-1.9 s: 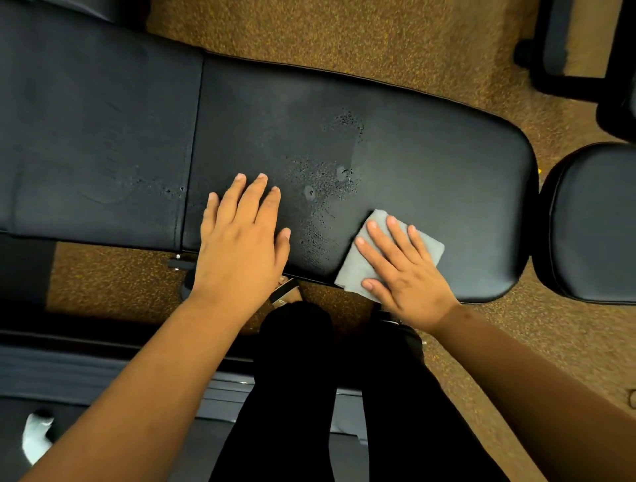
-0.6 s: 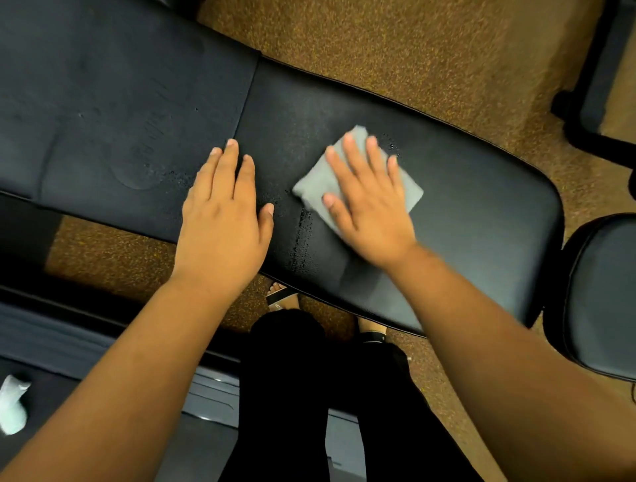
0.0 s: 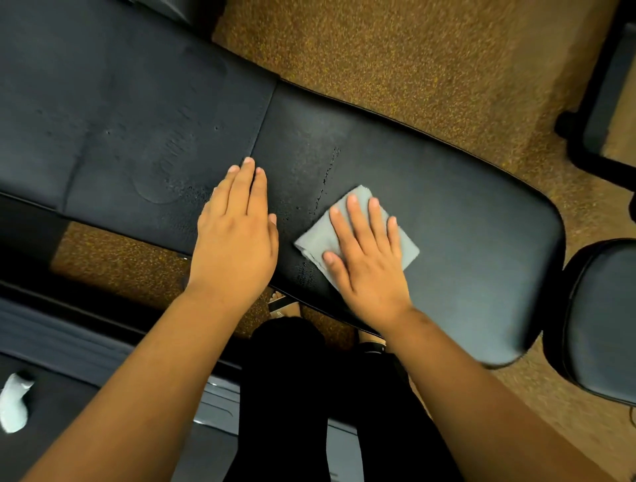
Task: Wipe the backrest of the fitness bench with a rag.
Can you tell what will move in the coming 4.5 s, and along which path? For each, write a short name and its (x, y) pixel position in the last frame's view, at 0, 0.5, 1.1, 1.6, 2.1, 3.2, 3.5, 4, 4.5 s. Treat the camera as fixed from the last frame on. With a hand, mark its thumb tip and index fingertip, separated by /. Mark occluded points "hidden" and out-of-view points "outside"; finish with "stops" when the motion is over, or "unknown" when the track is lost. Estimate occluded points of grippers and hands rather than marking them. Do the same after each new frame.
gray folded rag: (358, 244) (394, 142) (461, 179) (427, 176) (451, 202) (366, 242) (390, 238) (336, 222) (324, 252)
left hand: (265, 215)/(252, 173) (270, 213)/(252, 171) (285, 206)/(253, 166) (290, 206)/(254, 165) (289, 208)/(254, 166) (291, 209)/(255, 165) (289, 210)/(254, 167) (244, 216)/(222, 177) (201, 241)/(194, 216)
right hand: (327, 253)/(335, 209) (371, 122)/(390, 97) (442, 162)/(459, 139) (404, 170)/(419, 139) (431, 183)/(460, 162) (339, 251)/(348, 211) (363, 243)/(370, 204) (307, 235)/(311, 191) (295, 268)/(293, 225)

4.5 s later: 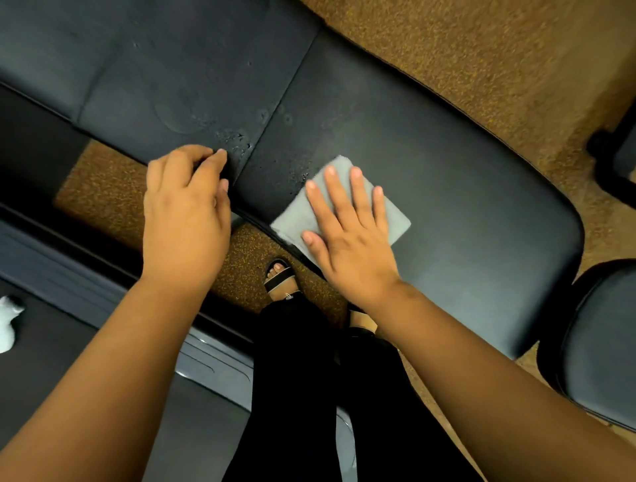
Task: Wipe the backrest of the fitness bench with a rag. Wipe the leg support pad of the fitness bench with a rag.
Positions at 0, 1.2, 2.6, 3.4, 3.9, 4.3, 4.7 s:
gray folded rag: (340, 217) (298, 188) (271, 108) (314, 66) (333, 126) (363, 112) (334, 89)
left hand: (218, 179)/(214, 153) (140, 114)/(125, 161) (299, 99)/(245, 69) (352, 54)/(328, 3) (368, 123)/(347, 75) (399, 115)/(388, 67) (367, 82)/(341, 36)
right hand: (308, 228)/(313, 184) (267, 202)/(273, 151) (389, 94)/(397, 56) (424, 87)/(430, 111) (428, 86)/(434, 111) (434, 87)/(428, 110) (435, 87)/(427, 110)

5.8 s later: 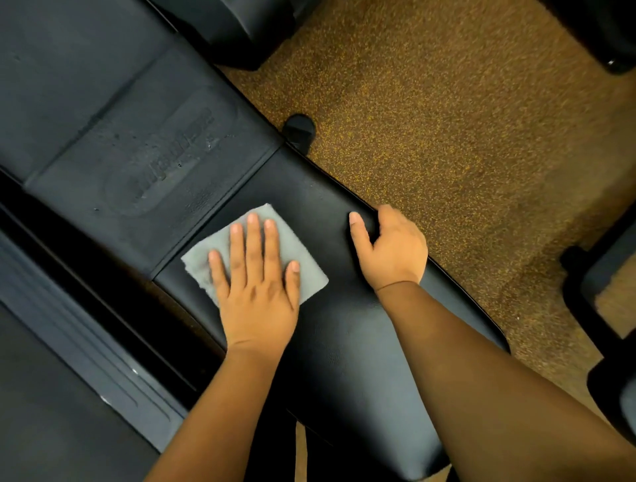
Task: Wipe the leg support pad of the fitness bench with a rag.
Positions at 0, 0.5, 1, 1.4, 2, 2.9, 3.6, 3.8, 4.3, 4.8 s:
gray folded rag: (254, 263) (179, 239) (159, 245) (171, 239) (157, 225) (173, 167) (188, 165) (185, 114) (219, 182) (210, 134)
left hand: (289, 262)/(261, 223) (208, 225)/(158, 195) (187, 231)/(136, 203) (211, 232)/(174, 190) (193, 217)/(156, 175) (205, 156)/(168, 115) (222, 157)/(190, 115) (217, 101)/(183, 54) (258, 178)/(234, 133) (237, 122)/(215, 76)
right hand: (356, 213)/(374, 221) (298, 202)/(310, 161) (258, 147)/(280, 117) (256, 151)/(278, 119) (260, 149)/(279, 120) (260, 148)/(281, 122) (277, 134)/(280, 123) (282, 139)/(282, 127) (291, 135)/(290, 143) (290, 135)/(292, 159)

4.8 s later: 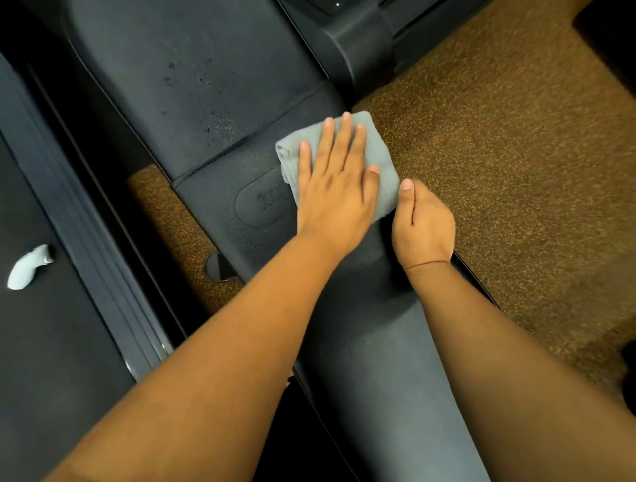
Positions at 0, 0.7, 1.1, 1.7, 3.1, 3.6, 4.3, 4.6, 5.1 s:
gray folded rag: (338, 169) (339, 147) (348, 170) (328, 150) (311, 165) (310, 167) (307, 166) (307, 170) (274, 84)
left hand: (369, 164)/(356, 121) (175, 176)/(183, 190) (177, 175)/(186, 190) (184, 167)/(190, 189) (195, 163)/(186, 189) (193, 161)/(185, 185) (193, 162)/(181, 185) (194, 163)/(187, 188) (190, 166)/(190, 189)
right hand: (407, 182)/(400, 202) (293, 133)/(325, 93) (307, 156)/(336, 119) (284, 142)/(310, 103) (273, 179)/(286, 138) (271, 177)/(284, 138) (271, 180)/(286, 139) (273, 185)/(282, 140) (240, 109)/(232, 60)

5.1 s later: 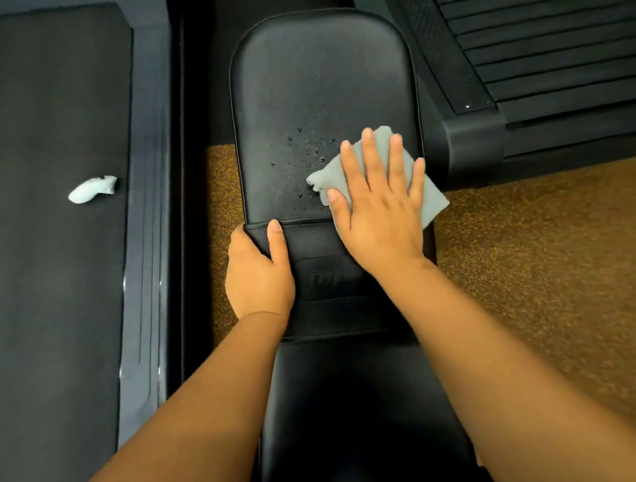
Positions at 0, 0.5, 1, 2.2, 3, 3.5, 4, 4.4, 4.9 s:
gray folded rag: (380, 184) (390, 230) (383, 290) (370, 270) (372, 284) (369, 278) (357, 268) (371, 236) (389, 270)
left hand: (271, 221)/(259, 229) (272, 222)/(257, 229) (271, 221)/(258, 230) (269, 223)/(249, 223) (272, 220)/(269, 251) (267, 224)/(268, 254) (258, 223)/(258, 239) stops
right hand: (338, 191)/(354, 146) (351, 242)/(363, 194) (345, 309)/(347, 262) (334, 290)/(343, 242) (336, 301)/(334, 254) (332, 298)/(330, 249) (319, 289)/(321, 240) (327, 244)/(338, 197) (350, 275)/(360, 228)

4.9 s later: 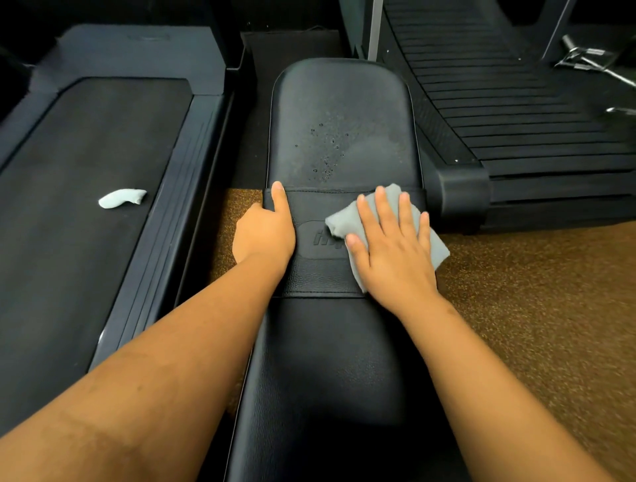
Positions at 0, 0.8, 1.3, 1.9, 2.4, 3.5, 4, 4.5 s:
gray folded rag: (388, 237) (378, 214) (370, 232) (365, 217) (311, 232) (327, 251) (325, 213) (357, 230)
left hand: (278, 180)/(270, 212) (277, 180)/(273, 216) (277, 179)/(271, 214) (239, 253)/(254, 268) (247, 265)/(262, 271) (246, 264)/(265, 274) stops
right hand: (352, 236)/(364, 200) (342, 216)/(355, 180) (335, 239)/(338, 202) (329, 223)/(332, 187) (279, 244)/(273, 209) (291, 268)/(289, 231) (287, 223)/(293, 185) (320, 237)/(321, 200)

